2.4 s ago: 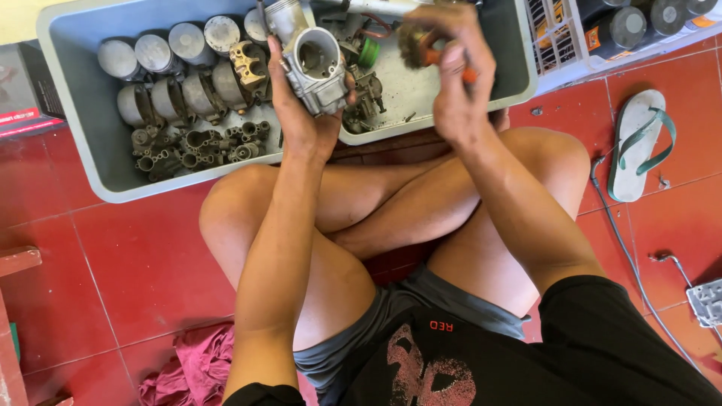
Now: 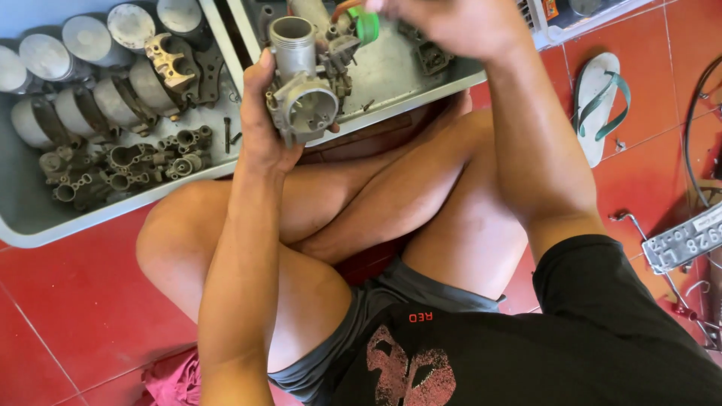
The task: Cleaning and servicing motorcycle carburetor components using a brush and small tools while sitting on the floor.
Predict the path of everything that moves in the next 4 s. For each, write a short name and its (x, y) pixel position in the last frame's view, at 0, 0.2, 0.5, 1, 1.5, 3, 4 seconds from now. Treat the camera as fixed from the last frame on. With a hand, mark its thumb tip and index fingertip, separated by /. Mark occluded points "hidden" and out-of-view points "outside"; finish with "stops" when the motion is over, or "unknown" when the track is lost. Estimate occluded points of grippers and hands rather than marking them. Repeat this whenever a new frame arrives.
silver TSS carburetor: (302, 90) (291, 78) (259, 74) (258, 67) (270, 67) (324, 98) (298, 85)
orange-handled brush: hidden hidden (487, 44) (426, 65) hidden (417, 69) (445, 64)
carburetor with green cap: (338, 32) (335, 20) (314, 7) (301, 0) outside (356, 4) (336, 10)
dark gray float bowl: (429, 51) (429, 51) (428, 14) (370, 38) (349, 24) outside outside
left hand: (264, 54)/(322, 40) (249, 51)/(305, 27) (216, 50)/(272, 17) (206, 44)/outside (218, 43)/outside (299, 84)/(334, 39) (264, 70)/(292, 13)

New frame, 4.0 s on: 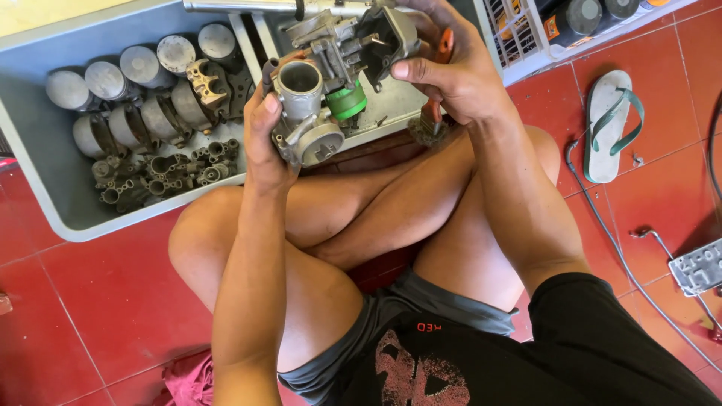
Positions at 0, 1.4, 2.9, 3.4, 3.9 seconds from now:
silver TSS carburetor: (305, 115) (311, 117) (282, 100) (291, 107) (293, 113)
orange-handled brush: (435, 96) (428, 72) (482, 77) (440, 96) (416, 107)
carburetor with green cap: (335, 54) (334, 73) (311, 54) (322, 62) (325, 67)
dark gray float bowl: (387, 41) (358, 67) (357, 81) stops
light silver float bowl: hidden hidden hidden (412, 33) (390, 40)
left hand: (274, 103)/(301, 55) (284, 104)/(313, 67) (239, 84)/(279, 62) (248, 89)/(291, 56) (257, 99)/(297, 75)
right hand: (397, 74)/(397, 3) (382, 92)/(367, 30) (408, 76)/(426, 62) (452, 10)/outside (402, 23)/(403, 16)

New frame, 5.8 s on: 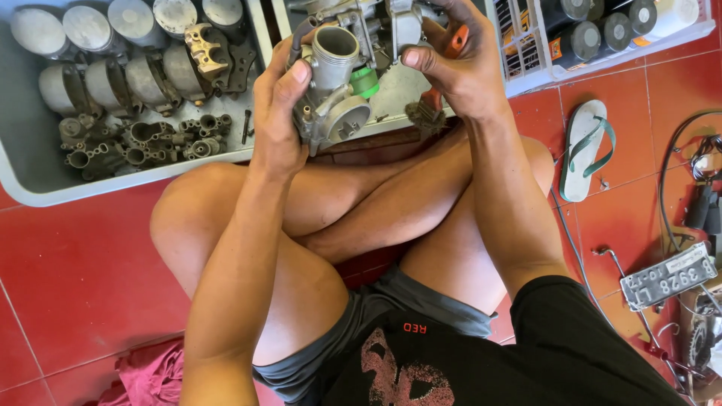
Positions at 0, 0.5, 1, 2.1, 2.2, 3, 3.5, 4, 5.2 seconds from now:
silver TSS carburetor: (333, 90) (338, 94) (344, 97) (307, 53) (289, 50) (311, 33) (322, 41) (334, 40) (317, 40)
orange-handled brush: (438, 88) (438, 90) (432, 94) hidden hidden (458, 49) (419, 27) (418, 38) (419, 55)
carburetor with green cap: (361, 34) (362, 31) (360, 28) (409, 43) (405, 56) (397, 95) stops
light silver float bowl: (407, 28) (408, 28) (395, 37) hidden hidden hidden hidden hidden hidden
left hand: (303, 74)/(324, 31) (317, 80)/(333, 39) (323, 85)/(338, 42) (283, 45)/(290, 6) (253, 35)/outside (305, 46)/(281, 11) (296, 44)/(285, 36) (376, 90)/(299, 33) (293, 58)/(266, 12)
right hand: (401, 61)/(417, 3) (406, 60)/(423, 1) (387, 74)/(397, 12) (413, 64)/(431, 26) (415, 78)/(426, 38) outside (433, 44)/(445, 20) (416, 49)/(431, 35) (427, 56)/(444, 50)

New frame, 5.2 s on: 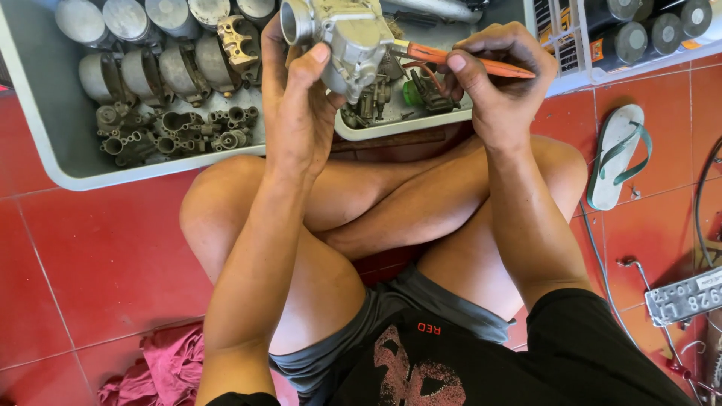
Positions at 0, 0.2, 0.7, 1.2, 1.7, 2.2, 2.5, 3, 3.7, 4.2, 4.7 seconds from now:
silver TSS carburetor: (344, 39) (341, 38) (338, 45) (413, 116) (475, 227) (254, 147) (200, 90) (202, 98) (224, 100) (240, 93) (241, 94)
orange-handled brush: (446, 58) (445, 57) (459, 41) (549, 111) (590, 224) (468, 157) (380, 96) (296, 101) (308, 119) (317, 121) (332, 121)
left hand: (320, 56)/(296, 11) (316, 54)/(294, 9) (319, 49)/(303, 7) (413, 129)/(390, 74) (441, 255)/(472, 254) (249, 162)/(170, 93) (156, 91)/(133, 51) (163, 94)/(145, 67) (190, 95)/(173, 72) (208, 90)/(192, 65) (229, 92)/(179, 62)
right hand: (453, 58)/(471, 53) (455, 57)/(473, 53) (470, 52)/(484, 30) (501, 109)/(513, 76) (507, 220)/(532, 206) (427, 148)/(421, 133) (371, 105)/(384, 99) (279, 159)/(289, 160) (299, 173)/(305, 172) (300, 177)/(309, 175) (296, 164)/(295, 161)

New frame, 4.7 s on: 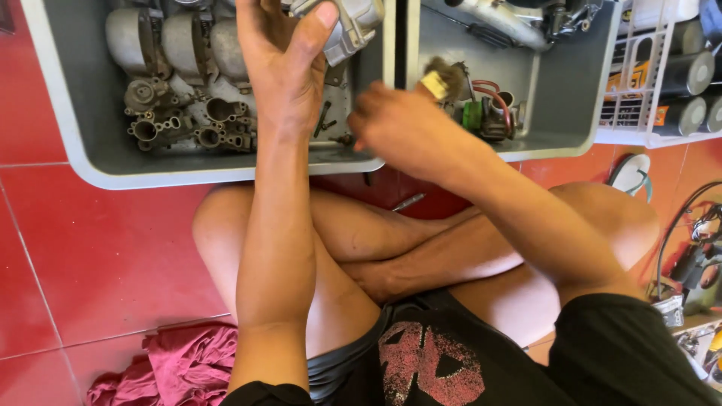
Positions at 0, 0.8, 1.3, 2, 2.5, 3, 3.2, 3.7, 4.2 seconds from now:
silver TSS carburetor: (347, 25) (359, 23) (382, 30) (370, 33) (376, 38) (330, 30) (298, 35) (361, 66) (366, 68)
orange-handled brush: (431, 88) (460, 69) (471, 66) (454, 87) (455, 97) (457, 90) (463, 86) (468, 92) (472, 91)
thin brass needle screw: hidden (402, 16) (418, 26) (416, 34) (415, 40) (407, 41) (398, 56) (416, 67) (407, 56)
left hand: (331, 17)/outside (375, 52)/(317, 14) (394, 71)/(342, 24) (391, 71)/(329, 33) (398, 79)/(337, 39) (349, 51)/(279, 7) (304, 45)/outside (369, 116)/(346, 39) (369, 117)/(352, 42)
right hand: (370, 129)/(368, 124) (408, 35)/(421, 27) (409, 38)/(430, 35) (402, 48)/(429, 24) (413, 47)/(433, 37) (411, 53)/(424, 43) (407, 67)/(411, 48) (421, 71)/(439, 57) (416, 79)/(418, 58)

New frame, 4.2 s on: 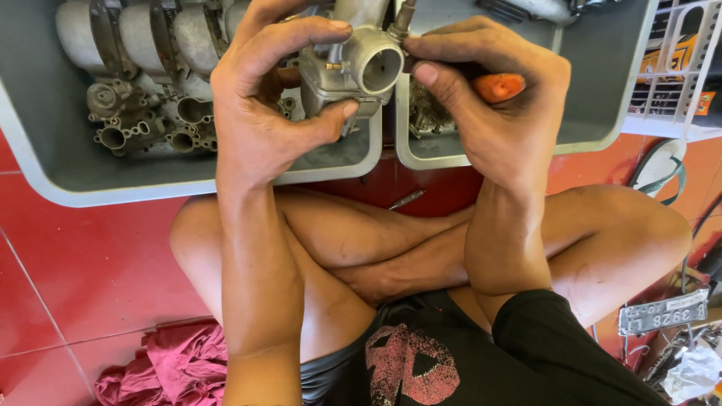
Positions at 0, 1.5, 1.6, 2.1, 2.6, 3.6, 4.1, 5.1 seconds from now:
silver TSS carburetor: (355, 62) (297, 36) (250, 35) (226, 32) (255, 24) (342, 23) (352, 19) (352, 69)
orange-handled brush: (479, 90) (422, 59) (456, 72) (382, 64) (449, 67) (441, 99) (460, 84) (440, 121)
small dark screw: (334, 133) (334, 133) (334, 133) hidden hidden (391, 35) (400, 39) (386, 92)
left hand: (361, 118)/(338, 32) (301, 65)/(256, 1) (248, 40)/outside (222, 16)/outside (255, 15)/outside (349, 58)/(299, 21) (364, 71)/(313, 23) (345, 119)/(308, 61)
right hand: (414, 74)/(417, 50) (389, 73)/(385, 56) (367, 92)/(370, 85) (323, 113)/(341, 121) (352, 112)/(353, 87) (376, 55)/(401, 56) (378, 49)/(413, 47) (361, 139)/(390, 94)

